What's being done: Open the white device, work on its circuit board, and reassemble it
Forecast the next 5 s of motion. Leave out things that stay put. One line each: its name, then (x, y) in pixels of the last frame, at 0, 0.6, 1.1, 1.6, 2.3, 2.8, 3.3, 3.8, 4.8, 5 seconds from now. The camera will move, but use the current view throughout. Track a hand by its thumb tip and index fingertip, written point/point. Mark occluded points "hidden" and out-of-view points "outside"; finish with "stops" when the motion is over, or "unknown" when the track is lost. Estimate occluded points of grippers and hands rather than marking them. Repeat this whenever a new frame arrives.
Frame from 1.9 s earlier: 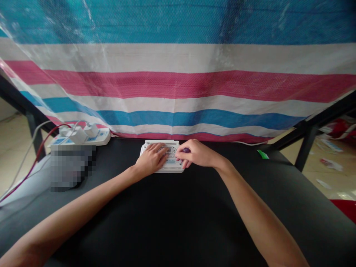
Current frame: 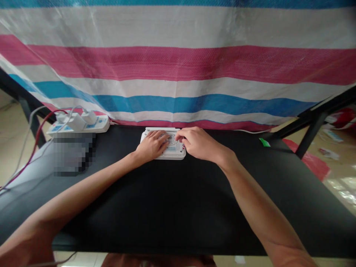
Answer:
right hand: (184, 139)/(176, 142) (184, 136)/(180, 141) (184, 138)/(175, 137) (184, 138)/(172, 134) (183, 133)/(175, 131) (182, 133)/(175, 132) (184, 137)/(176, 137) (184, 138)/(174, 139) (185, 134)/(179, 139) (185, 139)/(175, 139)

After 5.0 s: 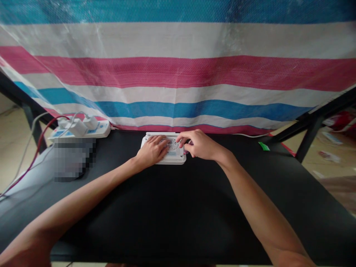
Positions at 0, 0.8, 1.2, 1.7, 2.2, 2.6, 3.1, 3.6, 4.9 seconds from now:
small purple-handled screwdriver: (187, 146) (186, 140) (190, 139) (187, 144) (189, 145) (188, 146) (190, 145) (189, 145) (186, 148)
right hand: (185, 145)/(175, 144) (179, 145)/(180, 149) (183, 146)/(182, 150) (183, 144)/(182, 146) (185, 144)/(177, 145) (179, 146)/(179, 150) (180, 144)/(182, 147) (181, 146)/(182, 149) (188, 146)/(177, 146)

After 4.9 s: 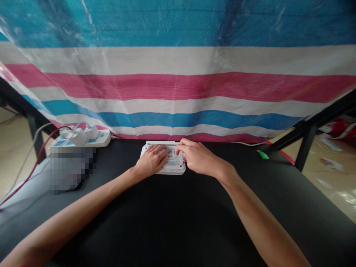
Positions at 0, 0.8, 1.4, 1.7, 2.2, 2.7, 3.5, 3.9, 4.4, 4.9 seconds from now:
small purple-handled screwdriver: (185, 157) (185, 157) (185, 159) (186, 156) (188, 155) (188, 154) (191, 152) (191, 150) (190, 149) (187, 152)
left hand: (168, 157)/(169, 152) (168, 157)/(169, 152) (168, 157)/(170, 151) (168, 157)/(170, 151) (167, 157)/(170, 152) (168, 157)/(170, 152) (168, 157)/(170, 152) (177, 165)/(177, 163) (151, 153)/(149, 160) (134, 160)/(129, 166)
right hand: (187, 156)/(176, 156) (184, 152)/(176, 152) (185, 153)/(175, 154) (185, 153)/(176, 155) (178, 154)/(180, 160) (178, 153)/(179, 158) (180, 150)/(181, 154) (184, 145)/(182, 149) (184, 143)/(182, 146) (178, 147)/(178, 151)

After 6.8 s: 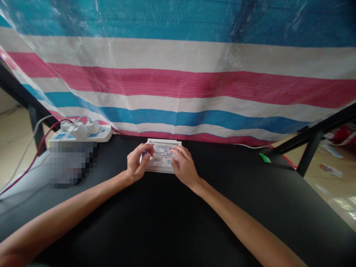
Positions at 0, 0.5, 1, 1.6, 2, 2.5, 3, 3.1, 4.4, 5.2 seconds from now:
small purple-handled screwdriver: (144, 154) (142, 153) (142, 153) (142, 151) (142, 151) (143, 150) (141, 149) (142, 149) (147, 147) (146, 146)
left hand: (147, 155)/(152, 145) (140, 146)/(148, 142) (139, 148)/(146, 143) (140, 148)/(145, 143) (140, 148)/(145, 143) (148, 150)/(152, 143) (147, 149)/(147, 147) (147, 149)/(147, 147) (149, 148)/(154, 145) (155, 140)/(148, 147)
right hand: (173, 157)/(169, 152) (177, 155)/(178, 144) (173, 160)/(173, 146) (175, 157)/(187, 139) (175, 157)/(180, 143) (172, 161)/(171, 151) (188, 153)/(191, 142) (193, 151)/(197, 141) (172, 171)/(167, 154) (170, 169)/(167, 156)

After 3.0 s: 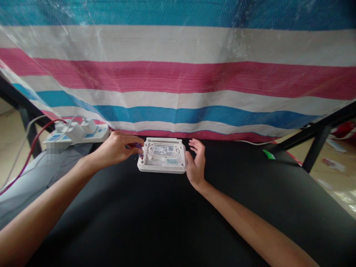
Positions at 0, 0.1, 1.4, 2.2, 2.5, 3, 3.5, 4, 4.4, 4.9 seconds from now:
left hand: (144, 149)/(145, 147) (145, 149)/(145, 147) (147, 148)/(152, 145) (153, 140)/(146, 147) (146, 138)/(149, 150) (147, 144)/(149, 137) (148, 147)/(150, 142) (147, 148)/(149, 140) (146, 148)/(149, 141) (144, 147)/(148, 138)
right hand: (188, 152)/(191, 141) (194, 150)/(197, 139) (172, 171)/(166, 154) stops

